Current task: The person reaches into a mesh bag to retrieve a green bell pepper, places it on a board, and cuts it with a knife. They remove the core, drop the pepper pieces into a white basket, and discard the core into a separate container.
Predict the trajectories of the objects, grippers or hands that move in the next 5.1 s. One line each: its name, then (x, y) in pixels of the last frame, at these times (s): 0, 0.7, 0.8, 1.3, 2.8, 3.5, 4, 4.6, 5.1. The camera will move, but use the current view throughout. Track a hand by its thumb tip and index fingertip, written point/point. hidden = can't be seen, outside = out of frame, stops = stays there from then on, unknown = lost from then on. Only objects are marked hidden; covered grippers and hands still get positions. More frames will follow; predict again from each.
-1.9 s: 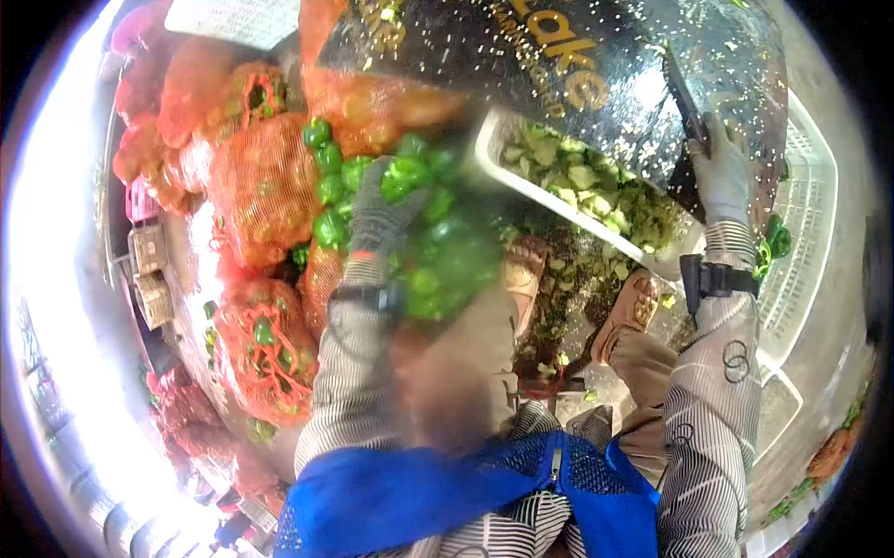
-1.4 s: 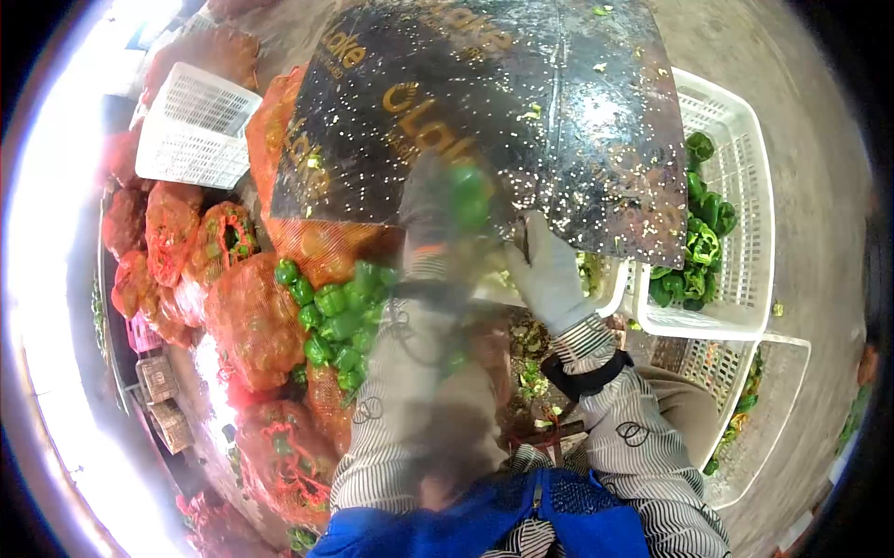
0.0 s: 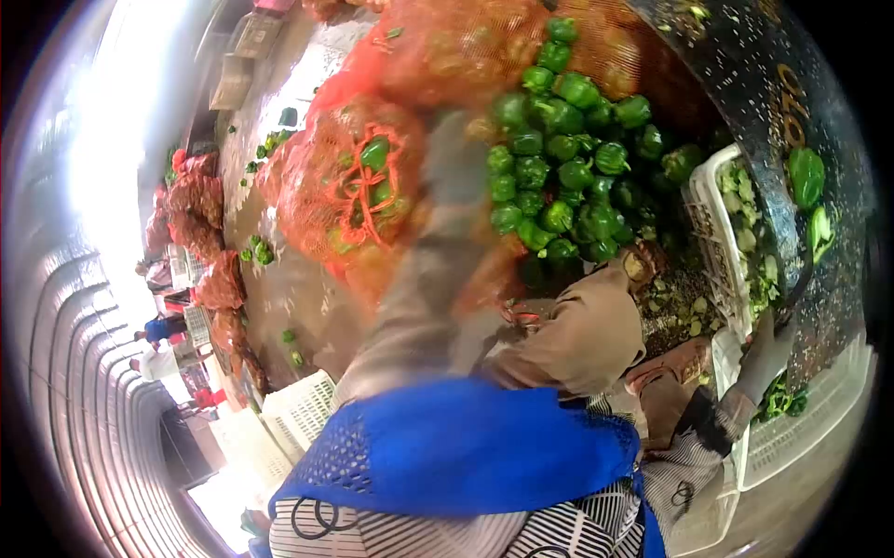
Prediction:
knife with wooden handle: (796, 290) (398, 191) (384, 193) hidden (666, 276) (664, 248) (685, 247) (683, 248) (706, 277)
orange mesh bag of peppers: (346, 188) (326, 199) (324, 199) (311, 201) (330, 184) (330, 192) (331, 190) (353, 174) (353, 174)
green bell pepper: hidden hidden hidden hidden hidden (379, 187) (379, 187) (459, 149) hidden
left hand: (485, 129)/(478, 114) (360, 210)/(357, 204) (369, 214)/(371, 210) (370, 219)/(370, 212) (437, 193)/(425, 163) (377, 176)/(365, 169) (379, 165)/(369, 153) (449, 148)/(446, 135) (434, 194)/(417, 169)
right hand: (769, 303)/(778, 300) (405, 206)/(403, 179) (388, 205)/(387, 182) (377, 194)/(382, 188) (656, 300)/(676, 277) (655, 274)/(666, 260) (670, 274)/(682, 271) (671, 279)/(681, 270) (690, 299)/(696, 298)

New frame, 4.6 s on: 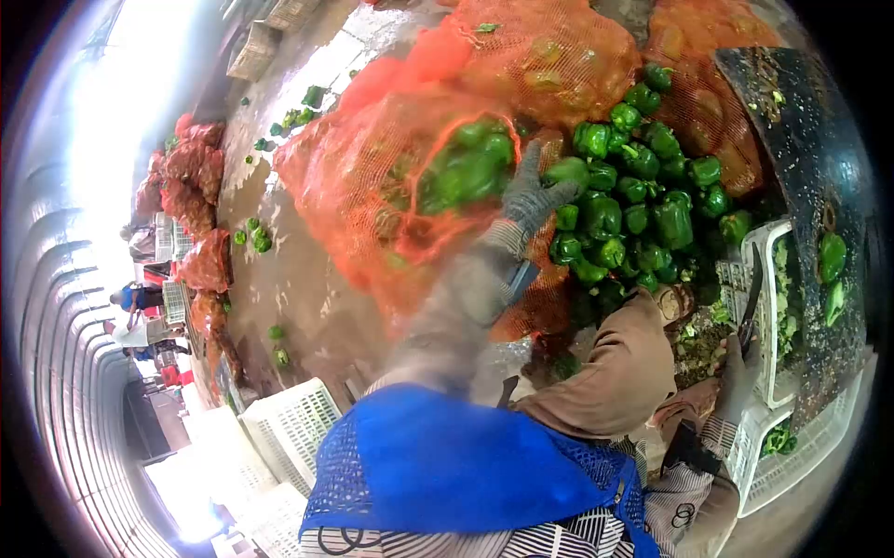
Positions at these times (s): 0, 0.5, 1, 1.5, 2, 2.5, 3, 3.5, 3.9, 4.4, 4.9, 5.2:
knife with wooden handle: (750, 310) (759, 333) (804, 364) (829, 334) (822, 319) (796, 344) (836, 362) stops
green bell pepper: hidden (503, 193) (822, 273) (842, 293) (855, 312) (818, 252) (845, 256) (860, 333) hidden (856, 384) (850, 366) (859, 356)
green bell pepper half: hidden hidden hidden hidden hidden hidden (850, 317) (853, 382) hidden hidden hidden hidden
left hand: (546, 169)/(541, 154) (515, 213)/(498, 182) (822, 290)/(835, 251) (833, 312)/(861, 260) unknown
right hand: (735, 334)/(740, 327) (744, 352)/(746, 350) (791, 389)/(798, 378) (831, 344)/(840, 333) (824, 331)/(827, 329) (798, 357)/(809, 349) (842, 352)/(851, 340) (845, 377)/(852, 375) unknown

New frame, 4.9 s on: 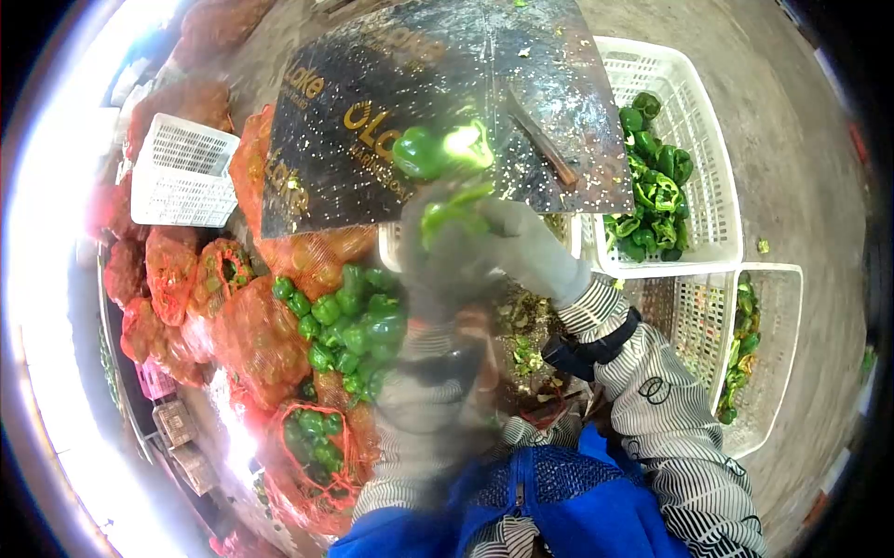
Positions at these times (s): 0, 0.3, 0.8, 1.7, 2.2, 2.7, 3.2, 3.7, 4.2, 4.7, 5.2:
green bell pepper: (419, 152) (419, 152) (419, 152) (419, 152) (419, 152) (419, 152) (419, 152) (419, 152) (419, 152) (460, 165) (477, 210)
green bell pepper half: (468, 145) (468, 145) (468, 145) (485, 179) (462, 205) (417, 219) (432, 220) (449, 233) (601, 147) hidden hidden
green bell pepper: (455, 213) (421, 220) (451, 186) hidden hidden hidden hidden hidden hidden hidden hidden
left hand: (473, 225)/(450, 182) (443, 224)/(400, 186) (498, 202)/(454, 145) (519, 181)/(494, 146) (470, 184)/(470, 153) (375, 201)/(421, 163) (394, 201)/(441, 164) (452, 213)/(464, 185) (519, 103)/(470, 60) (483, 168)/(451, 133) (501, 221)/(464, 160)
right hand: (470, 241)/(460, 209) (492, 236)/(492, 203) (549, 188)/(553, 184) (527, 185)/(514, 160) (491, 245)/(470, 223) (487, 219)/(483, 189) (489, 214)/(488, 198) (503, 214)/(488, 187) (534, 230)/(528, 217) (543, 189)/(544, 174) (497, 218)/(484, 200)

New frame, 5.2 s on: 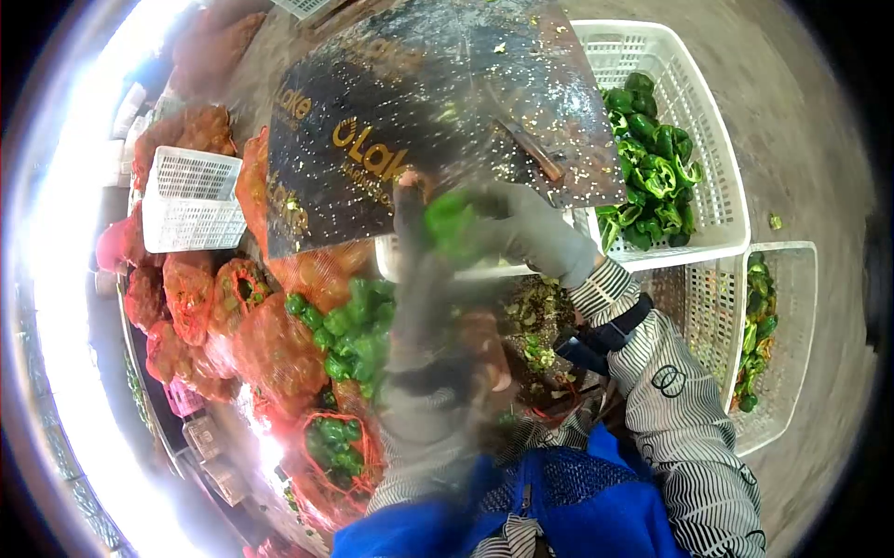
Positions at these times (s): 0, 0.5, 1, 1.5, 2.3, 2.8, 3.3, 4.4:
knife with wooden handle: (525, 141) (525, 141) (525, 141) (525, 141) (525, 141) (525, 141) hidden (498, 187)
green bell pepper: (451, 222) (426, 231) (419, 228) (436, 231) hidden hidden hidden hidden
left hand: (459, 237)/(425, 176) (449, 229)/(442, 199) (428, 213)/(417, 182) (437, 215)/(432, 190) (606, 201)/(603, 162) (324, 419)/(312, 424) (326, 397)/(322, 400) (423, 212)/(390, 187)
right hand: (464, 231)/(453, 213) (446, 262)/(439, 229) (451, 250)/(441, 217) (479, 253)/(473, 225) (560, 238)/(560, 220) (511, 261)/(501, 237) (539, 258)/(533, 237) (495, 197)/(498, 166)

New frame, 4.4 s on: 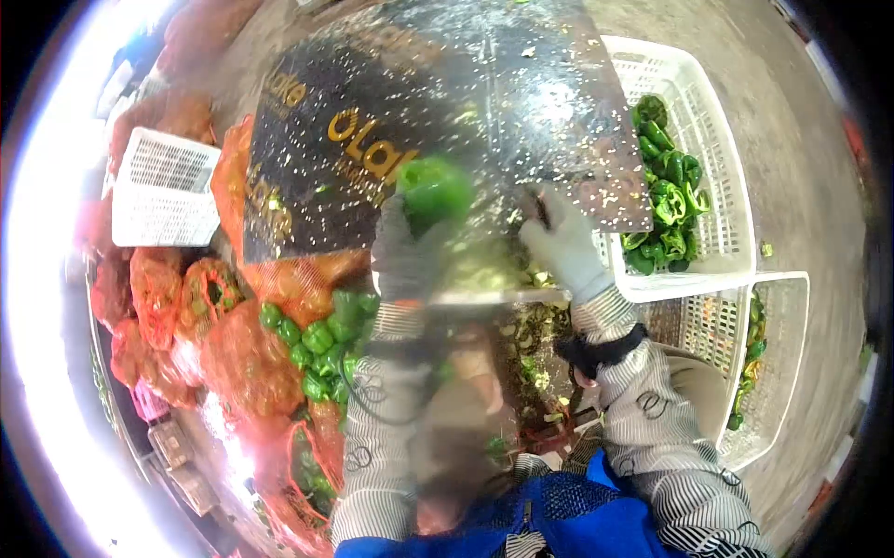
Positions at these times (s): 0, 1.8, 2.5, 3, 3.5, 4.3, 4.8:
knife with wooden handle: (531, 205) (562, 201) (557, 171) stops
green bell pepper: (434, 191) (416, 187) (381, 219) (408, 221) (475, 249) (419, 250) (469, 227)
left hand: (443, 226)/(404, 193) (401, 209)/(383, 195) (384, 237)/(378, 230) (358, 262)/(359, 211) (425, 266)/(379, 208) (419, 238)/(419, 216) (503, 234)/(410, 190)
right hand: (534, 217)/(535, 181) (555, 218)/(568, 186) (481, 192)/(461, 166) (444, 245)/(440, 213) (491, 278)/(491, 189) (446, 274)/(452, 233) (487, 226)/(499, 189)

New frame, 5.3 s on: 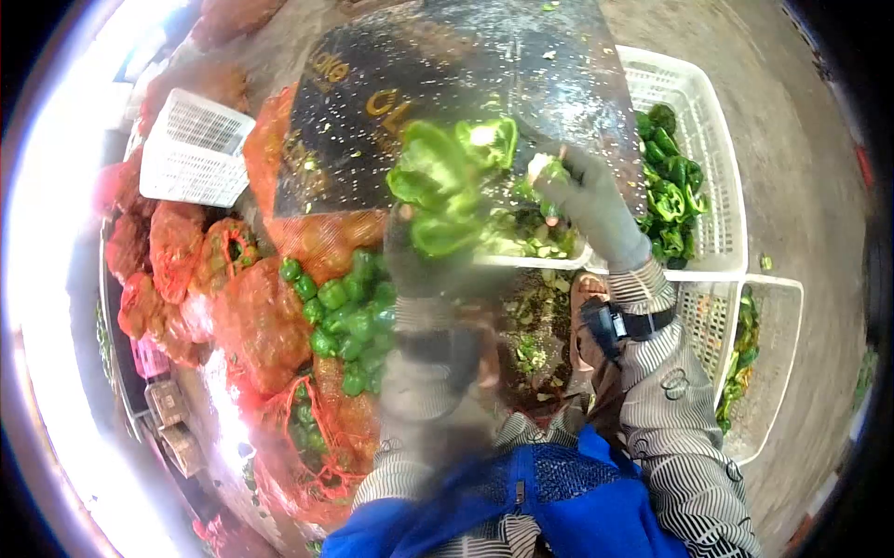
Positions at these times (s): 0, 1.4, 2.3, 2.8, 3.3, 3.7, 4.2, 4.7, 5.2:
orange mesh bag of peppers: (307, 446) (307, 446) (307, 446) (307, 446) (307, 446) (294, 475) (296, 468) (296, 455) (296, 455)
green bell pepper half: (487, 141) (536, 147) (466, 203) (573, 194) hidden hidden hidden hidden hidden
left hand: (399, 201)/(433, 164) (536, 154)/(521, 128) (480, 193)/(462, 167) (583, 244)/(562, 190) (302, 399)/(299, 394) (315, 475)/(302, 472) (310, 471)/(300, 474) (339, 379)/(321, 373) (343, 327)/(309, 312)
right hand: (531, 186)/(533, 147) (553, 169)/(546, 160) (495, 231)/(485, 207) (595, 188)/(607, 157) (622, 171)/(631, 142) (546, 215)/(542, 188) (546, 223)/(546, 202) (582, 226)/(579, 207) (569, 159)/(563, 129)

